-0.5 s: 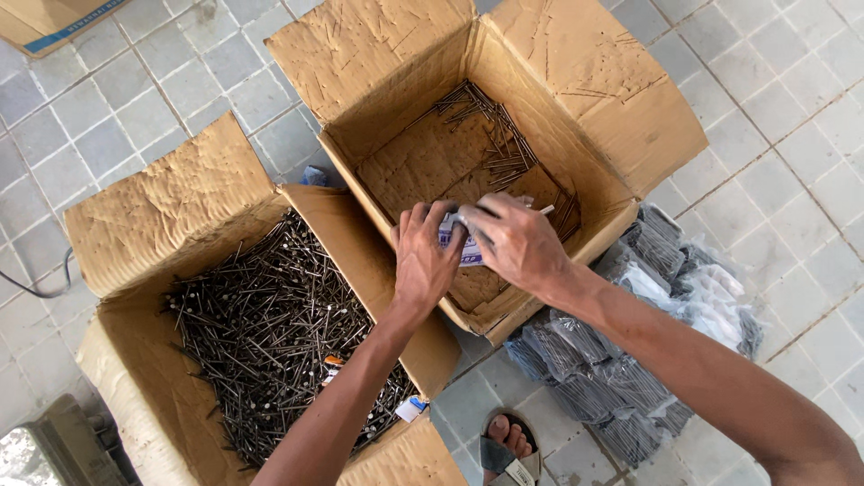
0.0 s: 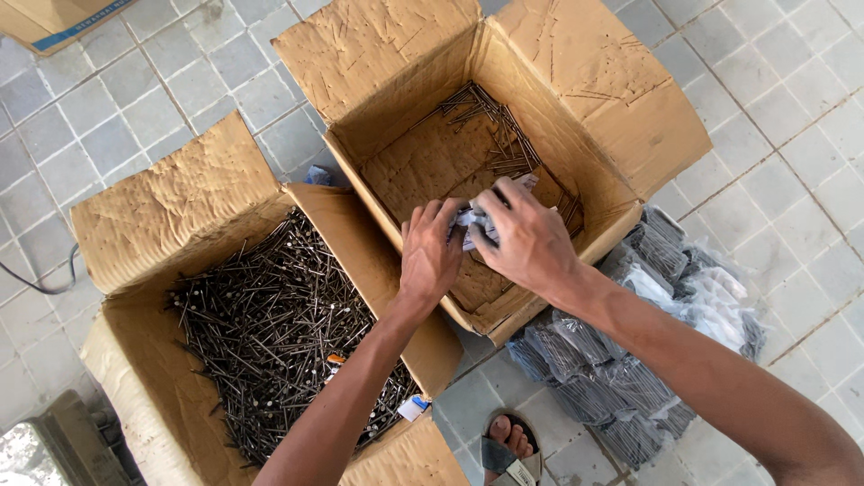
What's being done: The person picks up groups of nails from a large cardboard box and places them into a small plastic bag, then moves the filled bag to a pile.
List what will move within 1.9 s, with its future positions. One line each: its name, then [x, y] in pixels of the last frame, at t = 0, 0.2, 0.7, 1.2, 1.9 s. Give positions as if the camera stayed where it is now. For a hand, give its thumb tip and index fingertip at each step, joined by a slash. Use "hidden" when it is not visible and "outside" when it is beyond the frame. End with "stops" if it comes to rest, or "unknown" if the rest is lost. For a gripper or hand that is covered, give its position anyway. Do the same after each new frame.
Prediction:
small white plastic bag with purple print: [473, 225] [466, 229] [469, 225] [485, 210] outside
small bunch of dark nails: hidden hidden [515, 201] [549, 165] [362, 417]
left hand: [463, 226]/[466, 210] [467, 232]/[464, 217] [452, 247]/[445, 238] [464, 231]/[464, 225] [174, 470]/[201, 443]
right hand: [473, 223]/[477, 204] [474, 228]/[472, 211] [500, 185]/[499, 185] [521, 163]/[523, 161] [292, 475]/[305, 367]

